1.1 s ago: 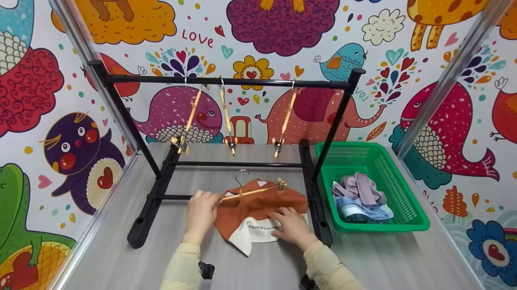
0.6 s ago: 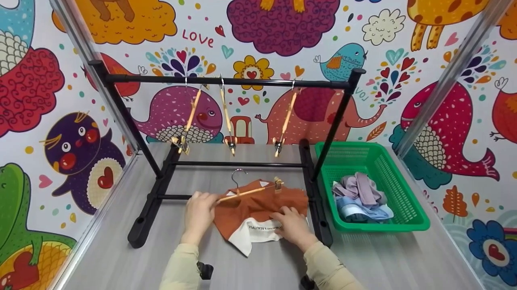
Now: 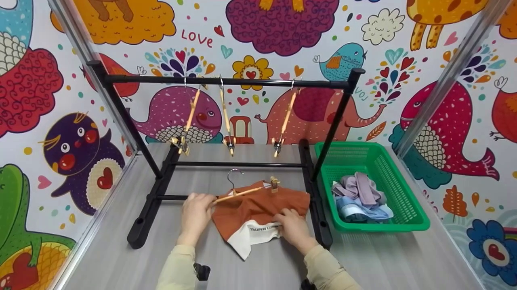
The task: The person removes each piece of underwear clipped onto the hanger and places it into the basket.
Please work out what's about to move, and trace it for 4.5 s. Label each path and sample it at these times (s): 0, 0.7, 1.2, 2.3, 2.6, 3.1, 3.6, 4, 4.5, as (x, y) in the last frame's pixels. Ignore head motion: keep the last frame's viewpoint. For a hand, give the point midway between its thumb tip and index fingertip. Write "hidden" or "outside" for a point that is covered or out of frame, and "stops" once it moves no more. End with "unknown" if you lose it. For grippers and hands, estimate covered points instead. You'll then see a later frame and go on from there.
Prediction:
orange and white underwear: (258, 216) (257, 217) (256, 218) (283, 202) (297, 188) (322, 172) (365, 167) (364, 177) (361, 186)
wooden clip hanger: (236, 194) (234, 193) (233, 193) (224, 193) (222, 193) (214, 191) (203, 186) (192, 179) (179, 171)
left hand: (215, 205) (214, 204) (212, 205) (204, 204) (201, 203) (194, 202) (182, 199) (170, 194) (159, 186)
right hand: (277, 227) (278, 227) (280, 222) (302, 183) (318, 171) (353, 155) (390, 149) (389, 159) (381, 170)

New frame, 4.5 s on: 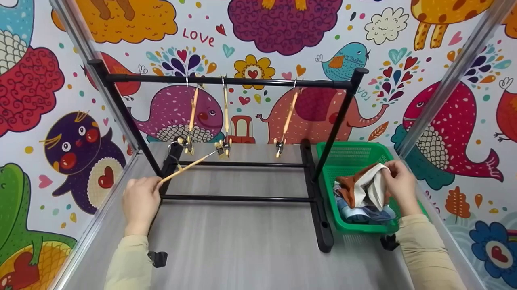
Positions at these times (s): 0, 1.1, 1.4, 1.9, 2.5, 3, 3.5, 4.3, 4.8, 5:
orange and white underwear: (364, 187) (358, 194) (358, 194) (358, 194) (359, 195) (357, 194) (355, 194) (363, 189) stops
wooden clip hanger: (180, 171) (164, 150) (160, 143) (153, 133) (148, 126) (144, 112) (150, 103) (157, 107) (163, 109) (163, 109)
left hand: (160, 185) (143, 164) (139, 157) (131, 148) (124, 142) (119, 129) (126, 118) (135, 123) (141, 126) (141, 127)
right hand: (384, 171) (369, 198) (368, 202) (369, 203) (368, 197) (365, 188) (353, 191) (338, 196) stops

